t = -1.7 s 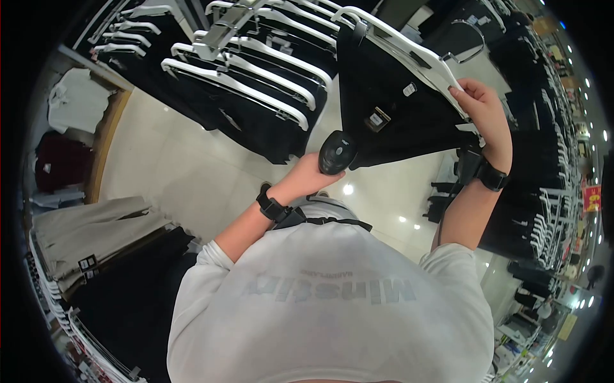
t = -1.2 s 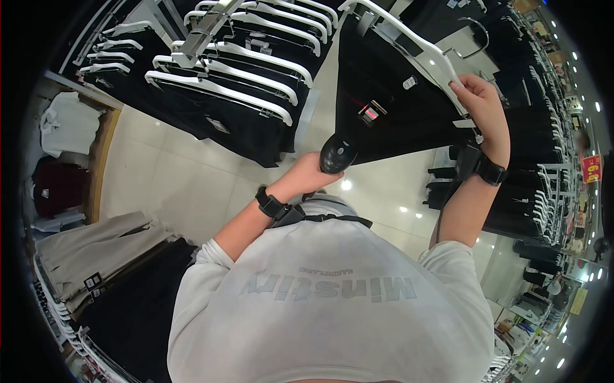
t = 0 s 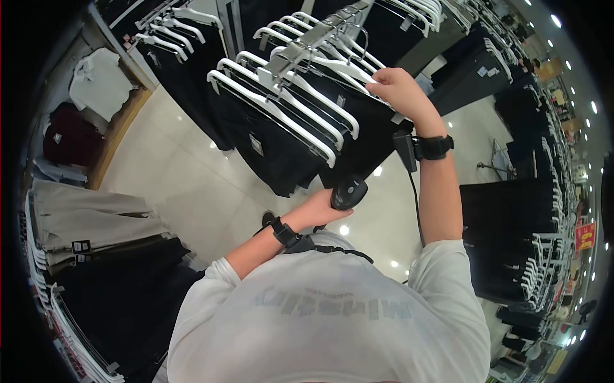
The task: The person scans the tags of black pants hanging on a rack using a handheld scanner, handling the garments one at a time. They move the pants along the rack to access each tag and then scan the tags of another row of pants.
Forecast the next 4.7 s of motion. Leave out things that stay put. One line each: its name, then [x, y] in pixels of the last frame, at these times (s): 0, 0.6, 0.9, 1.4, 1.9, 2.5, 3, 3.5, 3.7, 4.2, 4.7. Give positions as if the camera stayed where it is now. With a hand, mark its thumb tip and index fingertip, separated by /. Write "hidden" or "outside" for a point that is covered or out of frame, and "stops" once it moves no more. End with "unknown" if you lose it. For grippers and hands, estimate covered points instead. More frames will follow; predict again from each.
black handheld barcode scanner: [348, 192] [334, 188] [346, 183] [362, 167] [398, 156] [397, 158] [385, 151] [377, 150] [373, 149] [368, 147] [383, 149]
black pants on white hanger: [360, 120] [334, 121] [332, 109] [332, 109] [332, 109] [332, 109] [332, 109] [332, 109] [332, 109] hidden hidden
black pants on white hanger: hidden hidden [353, 96] [372, 101] [400, 115] [390, 115] [354, 101] [342, 97] stops
black pants on white hanger: hidden hidden hidden hidden hidden hidden hidden [351, 76] [356, 89] [382, 96] [408, 126]
left hand: [352, 212]/[349, 203] [334, 209]/[332, 201] [347, 204]/[343, 197] [374, 184]/[366, 180] [409, 172]/[402, 168] [407, 173]/[399, 167] [395, 168]/[387, 163] [383, 167]/[376, 163] [380, 166]/[373, 164] [376, 165]/[368, 161] [389, 166]/[384, 160]
right hand: [367, 87]/[373, 87] [326, 89]/[326, 88] [342, 84]/[342, 74] [392, 81]/[389, 81] [433, 105]/[429, 103] [423, 103]/[420, 103] [343, 74]/[339, 74] [355, 66]/[354, 57] [339, 72]/[338, 64] [406, 81]/[403, 80] [441, 112]/[440, 112]

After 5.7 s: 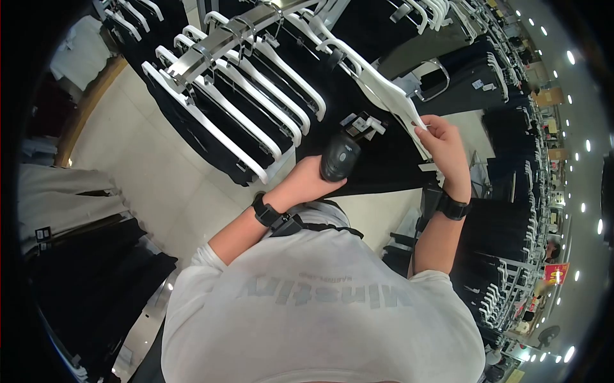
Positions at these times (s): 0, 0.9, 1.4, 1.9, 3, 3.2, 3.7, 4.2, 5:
black handheld barcode scanner: [340, 157] [326, 148] [326, 149] [325, 144] [336, 154] stops
black pants on white hanger: [374, 136] [314, 84] [307, 75] stops
black pants on white hanger: hidden hidden [324, 67] [363, 93] [378, 130] [376, 129] stops
left hand: [344, 183]/[338, 172] [330, 171]/[323, 164] [329, 173]/[323, 163] [332, 166]/[327, 156] [338, 175]/[332, 168] [335, 175]/[330, 166] stops
right hand: [416, 127]/[414, 127] [302, 59]/[301, 56] [306, 48]/[306, 51] [407, 90]/[404, 88] [437, 130]/[432, 126] [434, 128]/[430, 124] [432, 126]/[428, 122] [429, 125]/[425, 121] [426, 125]/[422, 120]

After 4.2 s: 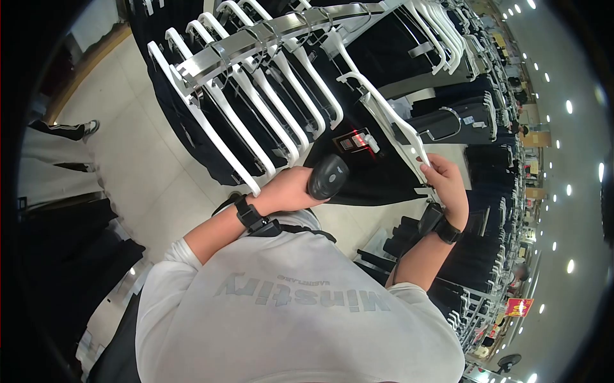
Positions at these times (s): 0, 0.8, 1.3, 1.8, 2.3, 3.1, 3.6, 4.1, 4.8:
black handheld barcode scanner: [328, 177] [328, 176] [329, 175] [327, 176] [322, 172] [325, 172] [325, 170] [331, 180] [335, 192]
black pants on white hanger: [368, 158] [368, 157] [365, 150] [343, 93] [332, 90] stops
black pants on white hanger: hidden hidden hidden hidden [352, 79] [371, 114] [373, 147] [389, 150] [390, 161]
left hand: [328, 200]/[324, 187] [325, 197]/[320, 186] [329, 197]/[324, 186] [326, 199]/[320, 189] [322, 196]/[316, 185] [326, 194]/[321, 183] [325, 193]/[320, 184] [328, 202]/[325, 191] [331, 213]/[326, 200]
right hand: [421, 166]/[418, 161] [418, 165]/[415, 160] [411, 148]/[409, 144] [341, 63]/[344, 63] [342, 59]/[343, 55] [409, 106]/[407, 105] [425, 143]/[426, 140] [464, 177]/[463, 174] [470, 189]/[469, 183]

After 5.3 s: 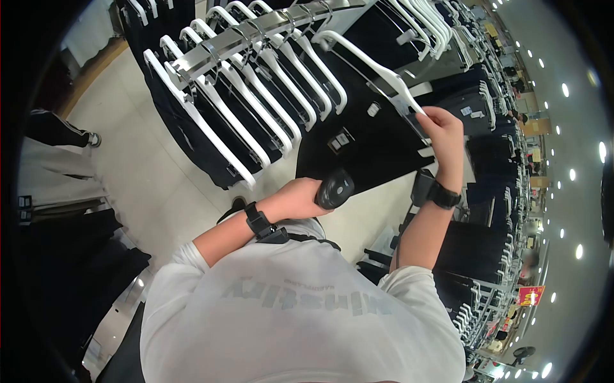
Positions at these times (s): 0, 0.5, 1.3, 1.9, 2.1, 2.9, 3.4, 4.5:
black handheld barcode scanner: [335, 189] [324, 177] [354, 157] [427, 153] [428, 136] [404, 49] [396, 33] [407, 33]
black pants on white hanger: [365, 134] [348, 82] hidden hidden hidden hidden hidden hidden
left hand: [331, 210]/[327, 198] [322, 200]/[315, 190] [360, 176]/[351, 175] [432, 164]/[423, 161] [433, 146]/[425, 145] [412, 56]/[407, 56] [402, 34]/[400, 37] [402, 25]/[401, 27]
right hand: [418, 115]/[419, 112] [342, 55]/[345, 55] [376, 158]/[372, 154] [417, 168]/[414, 158] [415, 151]/[412, 144] [409, 62]/[402, 59] [397, 27]/[392, 28] [421, 13]/[420, 12]

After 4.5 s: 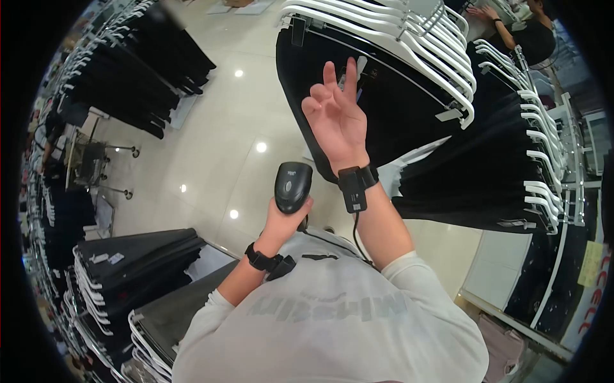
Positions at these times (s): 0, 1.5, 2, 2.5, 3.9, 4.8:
black handheld barcode scanner: [293, 187] [301, 157] [314, 160] [317, 166] [346, 193] [409, 216]
black pants on white hanger: [379, 110] [346, 105] [363, 119] [368, 123] [366, 111] [344, 112]
left hand: [311, 202]/[308, 199] [308, 182]/[305, 172] [317, 187]/[314, 176] [317, 192]/[314, 180] [346, 217]/[343, 207] [422, 235]/[412, 228]
right hand: [341, 89]/[353, 61] [402, 62]/[424, 69] [410, 75]/[432, 79] [415, 84]/[436, 87] [402, 66]/[420, 66] [444, 62]/[441, 53]

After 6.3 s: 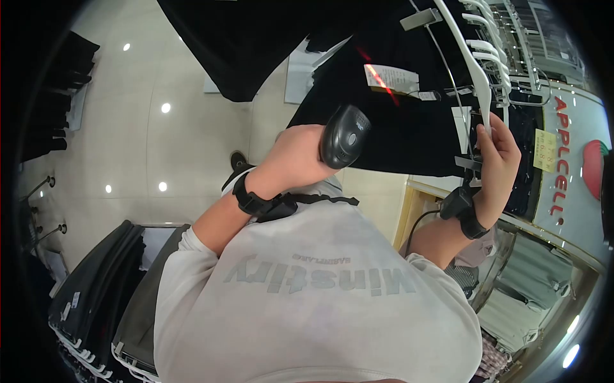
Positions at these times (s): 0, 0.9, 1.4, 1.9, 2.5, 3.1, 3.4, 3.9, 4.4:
black handheld barcode scanner: [344, 136] [329, 131] [277, 146] [295, 117] [303, 73] [296, 52] [307, 53] [291, 65] [301, 91]
black pants on white hanger: [393, 105] [393, 98] [381, 83] [393, 81] outside outside outside stops
black pants on white hanger: hidden hidden hidden hidden hidden hidden outside outside [398, 41]
left hand: [341, 160]/[334, 148] [326, 152]/[321, 138] [277, 171]/[272, 158] [298, 141]/[290, 129] [312, 94]/[300, 85] [305, 72]/[294, 65] [317, 73]/[304, 63] [300, 89]/[288, 76] [305, 114]/[297, 103]
right hand: [478, 126]/[484, 111] [475, 114]/[477, 99] [471, 80]/[476, 64] [469, 70]/[465, 51] outside unknown

